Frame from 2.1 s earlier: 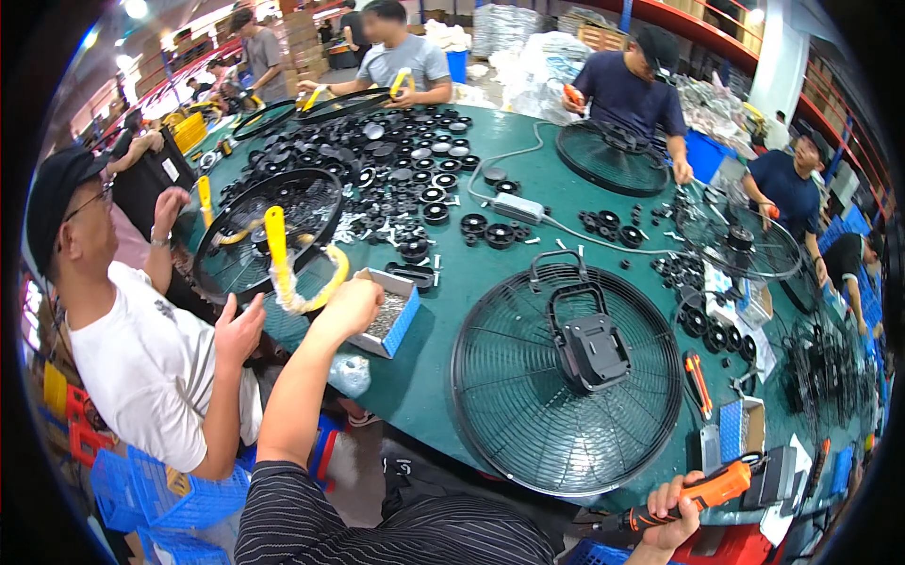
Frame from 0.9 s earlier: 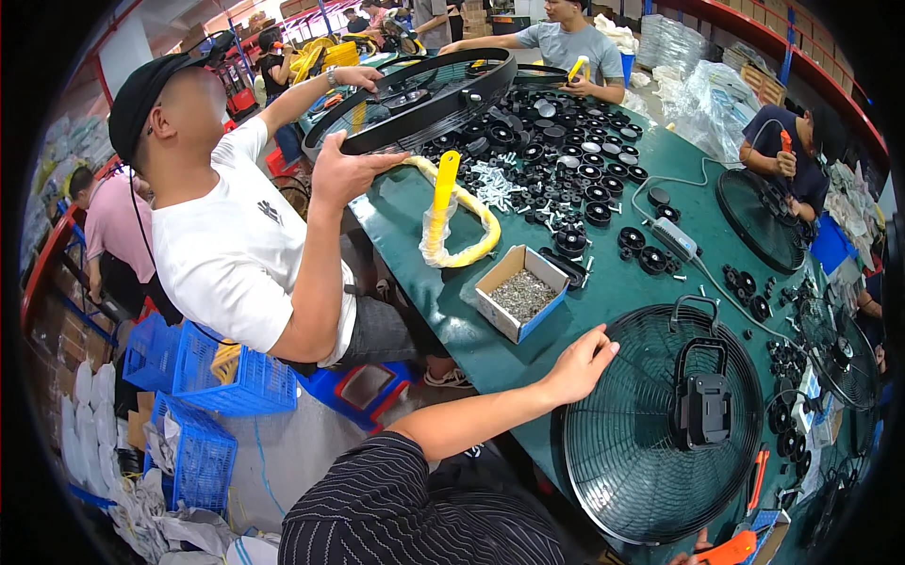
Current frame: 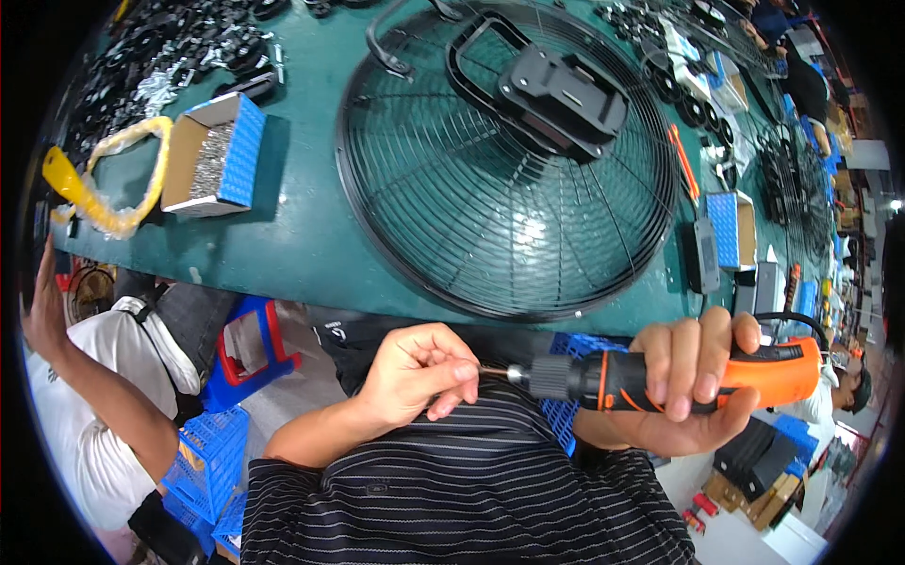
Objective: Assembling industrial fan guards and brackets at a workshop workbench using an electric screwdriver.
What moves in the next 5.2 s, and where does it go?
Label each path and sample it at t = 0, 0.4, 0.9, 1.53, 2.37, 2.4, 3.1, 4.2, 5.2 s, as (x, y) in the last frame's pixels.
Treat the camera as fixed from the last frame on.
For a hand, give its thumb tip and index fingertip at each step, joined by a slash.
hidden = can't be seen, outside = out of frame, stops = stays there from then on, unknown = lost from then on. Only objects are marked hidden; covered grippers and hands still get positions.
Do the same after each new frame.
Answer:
orange and black electric screwdriver: (665, 379) (656, 388) (643, 385) (535, 335) (469, 333) (463, 338) (670, 335) (724, 292) (699, 377)
small silver screw: (478, 370) (482, 387) (467, 394) (456, 316) (459, 322) (460, 319) (422, 296) hidden hidden
left hand: (465, 364)/(469, 367) (472, 372)/(474, 377) (458, 383)/(472, 373) (435, 324)/(387, 306) (419, 324)/(373, 284) (417, 323)/(372, 284) (386, 128)/(354, 83) (233, 170)/(230, 164) (445, 337)/(446, 317)
right hand: (756, 399)/(755, 329) (734, 413)/(732, 345) (718, 415)/(723, 354) (538, 448)/(589, 335) (452, 424)/(463, 342) (446, 427)/(448, 353) (662, 316)/(666, 300) (712, 267)/(728, 255) (796, 419)/(812, 340)

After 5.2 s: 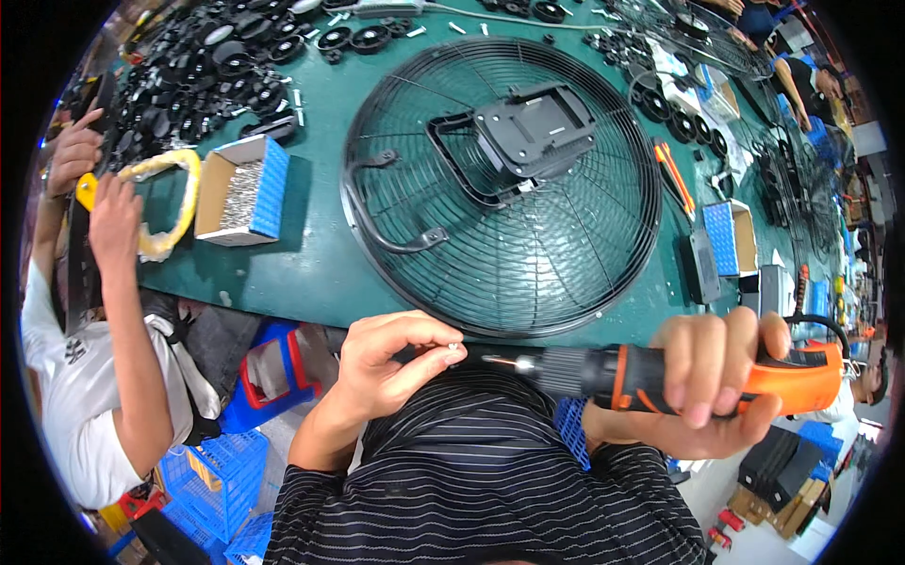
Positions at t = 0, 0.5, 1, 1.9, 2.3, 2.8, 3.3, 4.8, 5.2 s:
black wire fan guard with motor bracket and handle: (503, 184) (503, 184) (503, 184) (484, 219) (493, 187) stops
orange and black electric screwdriver: (679, 377) (625, 375) (584, 391) (504, 367) (575, 342) (669, 334) hidden (621, 366) (592, 363)
small silver screw: (457, 346) (469, 378) (460, 331) (434, 317) (441, 317) hidden hidden hidden hidden
left hand: (455, 355)/(456, 337) (458, 385)/(463, 367) (465, 352)/(419, 334) (458, 346)/(406, 292) (312, 235)/(281, 203) (268, 203)/(266, 201) (327, 144)/(322, 145) (423, 358)/(439, 360) (425, 344)/(439, 360)
right hand: (780, 410)/(788, 332) (716, 401)/(719, 322) (596, 475)/(632, 406) (479, 448)/(496, 385) (584, 413)/(590, 379) (687, 346)/(687, 288) (683, 302)/(683, 274) (721, 380)/(714, 286) (680, 391)/(685, 289)

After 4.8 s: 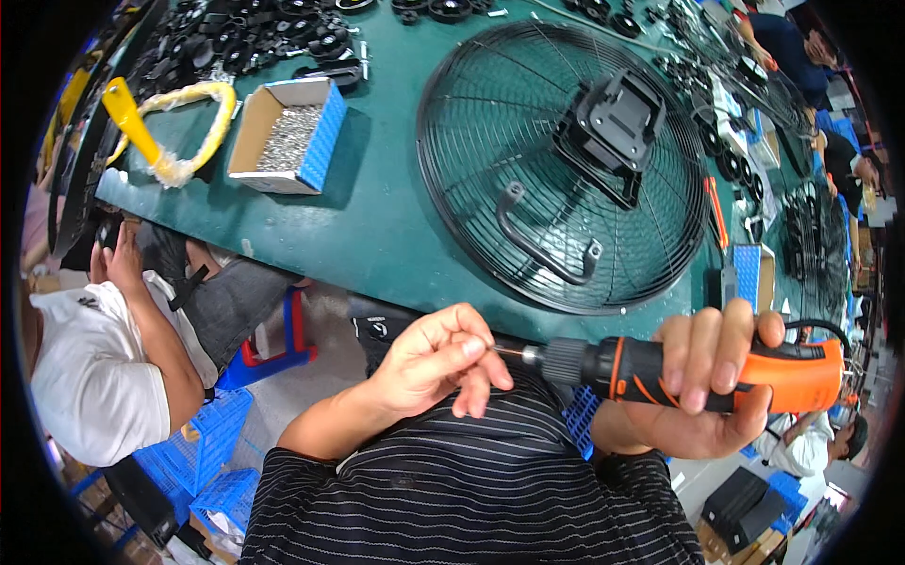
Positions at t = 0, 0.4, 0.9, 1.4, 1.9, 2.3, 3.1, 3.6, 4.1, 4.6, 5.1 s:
black wire fan guard with motor bracket and handle: (566, 162) (566, 162) (566, 162) (566, 162) (566, 162) (566, 162) (566, 162) (568, 175) (582, 180) (564, 168) (564, 168)
orange and black electric screwdriver: (686, 374) (663, 367) (653, 363) (632, 330) (602, 303) (580, 290) (561, 288) (717, 338) (707, 310) (745, 283) (742, 339)
small silver screw: (491, 347) (484, 357) (497, 361) (511, 299) (511, 294) (512, 293) (512, 294) (505, 281) hidden hidden hidden
left hand: (469, 337)/(484, 343) (471, 324)/(482, 343) (479, 330)/(486, 346) (498, 309)/(477, 281) (501, 305)/(467, 281) (499, 306)/(465, 281) (496, 308)/(463, 284) (481, 128)/(443, 93) (459, 182)/(423, 148) (274, 141)/(274, 113) (300, 139)/(300, 138)
right hand: (768, 398)/(775, 315) (739, 402)/(755, 313) (725, 408)/(746, 327) (673, 392)/(733, 306) (607, 377)/(673, 283) (560, 372)/(627, 273) (522, 374)/(542, 314) (740, 322)/(737, 286) (707, 290)/(698, 280) (749, 261)/(743, 252) (719, 324)/(753, 301)

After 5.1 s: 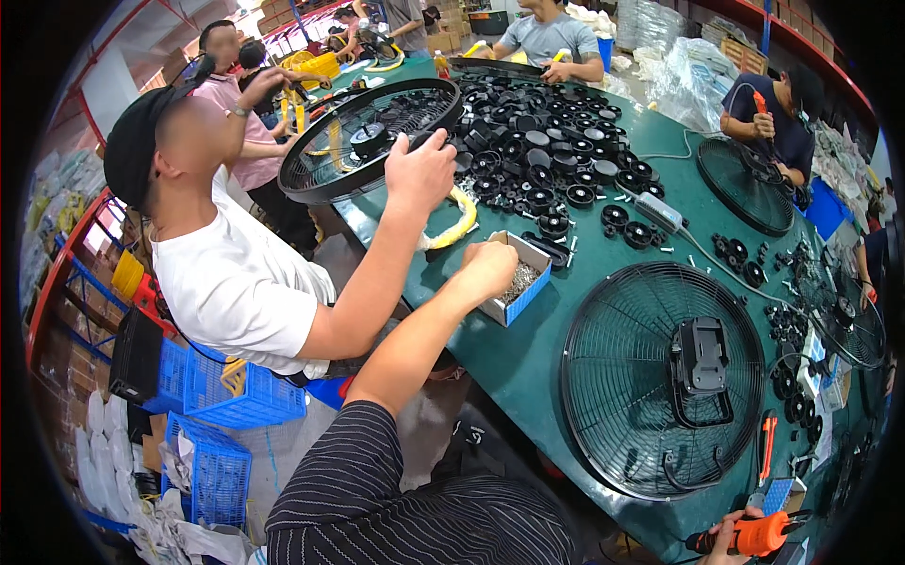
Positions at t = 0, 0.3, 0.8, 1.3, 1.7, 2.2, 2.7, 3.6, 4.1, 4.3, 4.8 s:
black wire fan guard with motor bracket and handle: (665, 379) (665, 379) (665, 379) (665, 379) (665, 379) (665, 379) (665, 379) (638, 400) (655, 383) (655, 383) (671, 389)
orange and black electric screwdriver: (742, 537) (751, 534) (709, 545) (713, 537) (708, 536) (668, 516) (647, 484) (632, 463) (703, 496) (751, 533) (705, 553)
small silver screw: hidden hidden (604, 490) (565, 482) (559, 488) (572, 482) (586, 459) (585, 459) (584, 461) hidden hidden
left hand: (499, 277)/(498, 276) (509, 272)/(511, 267) (587, 486)/(606, 485) (567, 476)/(581, 477) (558, 485)/(576, 482) (558, 489)/(561, 451) (577, 472)/(566, 428) (570, 471)/(565, 424) (576, 472)/(570, 430) (594, 462)/(600, 423) (675, 477)/(717, 452)
right hand: (727, 521)/(763, 506) (742, 519)/(767, 508) outside/(766, 527) (724, 561)/(741, 521) (712, 554)/(728, 516) (680, 550)/(711, 515) (625, 524)/(675, 478) (593, 502)/(620, 455) (716, 532)/(742, 487) (786, 539)/(798, 509) (721, 546)/(726, 528)

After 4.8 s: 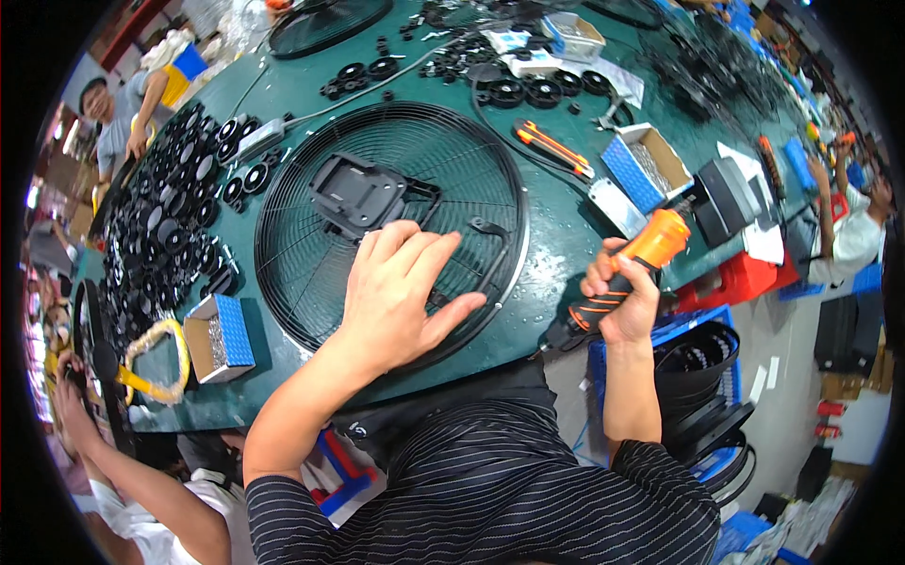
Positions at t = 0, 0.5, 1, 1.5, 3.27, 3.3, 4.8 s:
black wire fan guard with motor bracket and handle: (392, 233) (378, 202) (256, 120) (106, 117) (148, 221) stops
orange and black electric screwdriver: (619, 280) (602, 271) (596, 276) (600, 278) (611, 213) (612, 221) (614, 232)
left hand: (465, 294)/(462, 235) (398, 149)/(397, 105) (265, 4)/(226, 47) unknown
right hand: (624, 260)/(609, 241) (616, 257)/(588, 243) (614, 244)/(590, 237) (618, 246)/(593, 237) (584, 235)/(617, 220) (589, 235)/(621, 219) (817, 480)/(800, 466)

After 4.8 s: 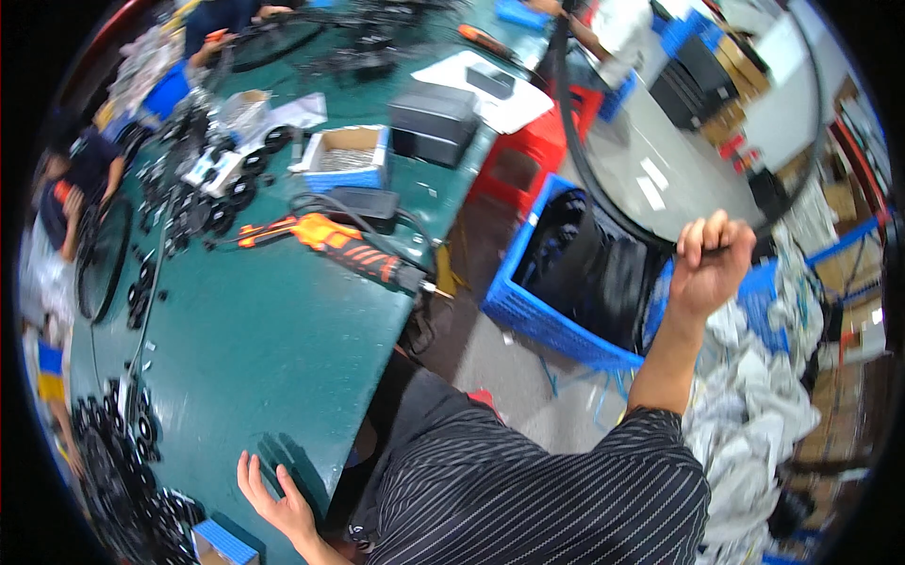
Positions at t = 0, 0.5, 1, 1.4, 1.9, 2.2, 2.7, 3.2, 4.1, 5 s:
black fan rim ring: (689, 106) (222, 383) (251, 430) (251, 429) (216, 399) (220, 390) (230, 435) (232, 427) (203, 449) (233, 434)
left hand: (274, 473)/(252, 460) (247, 525)/(233, 516) (265, 529)/(241, 528) (268, 529)/(238, 529) (292, 531)/outside (315, 537)/outside (247, 533)/(209, 539) (269, 514)/(240, 517) (293, 540)/(221, 545) (277, 515)/(240, 517)
right hand: (751, 236)/(718, 244) (310, 290)/(333, 345) (313, 302)/(316, 289) (314, 313)/(316, 295) (333, 274)/(341, 271) (336, 269)/(334, 264) (310, 273)/(309, 259) (329, 400)/(321, 399) (383, 408)/(364, 425) (338, 452)/(297, 442)

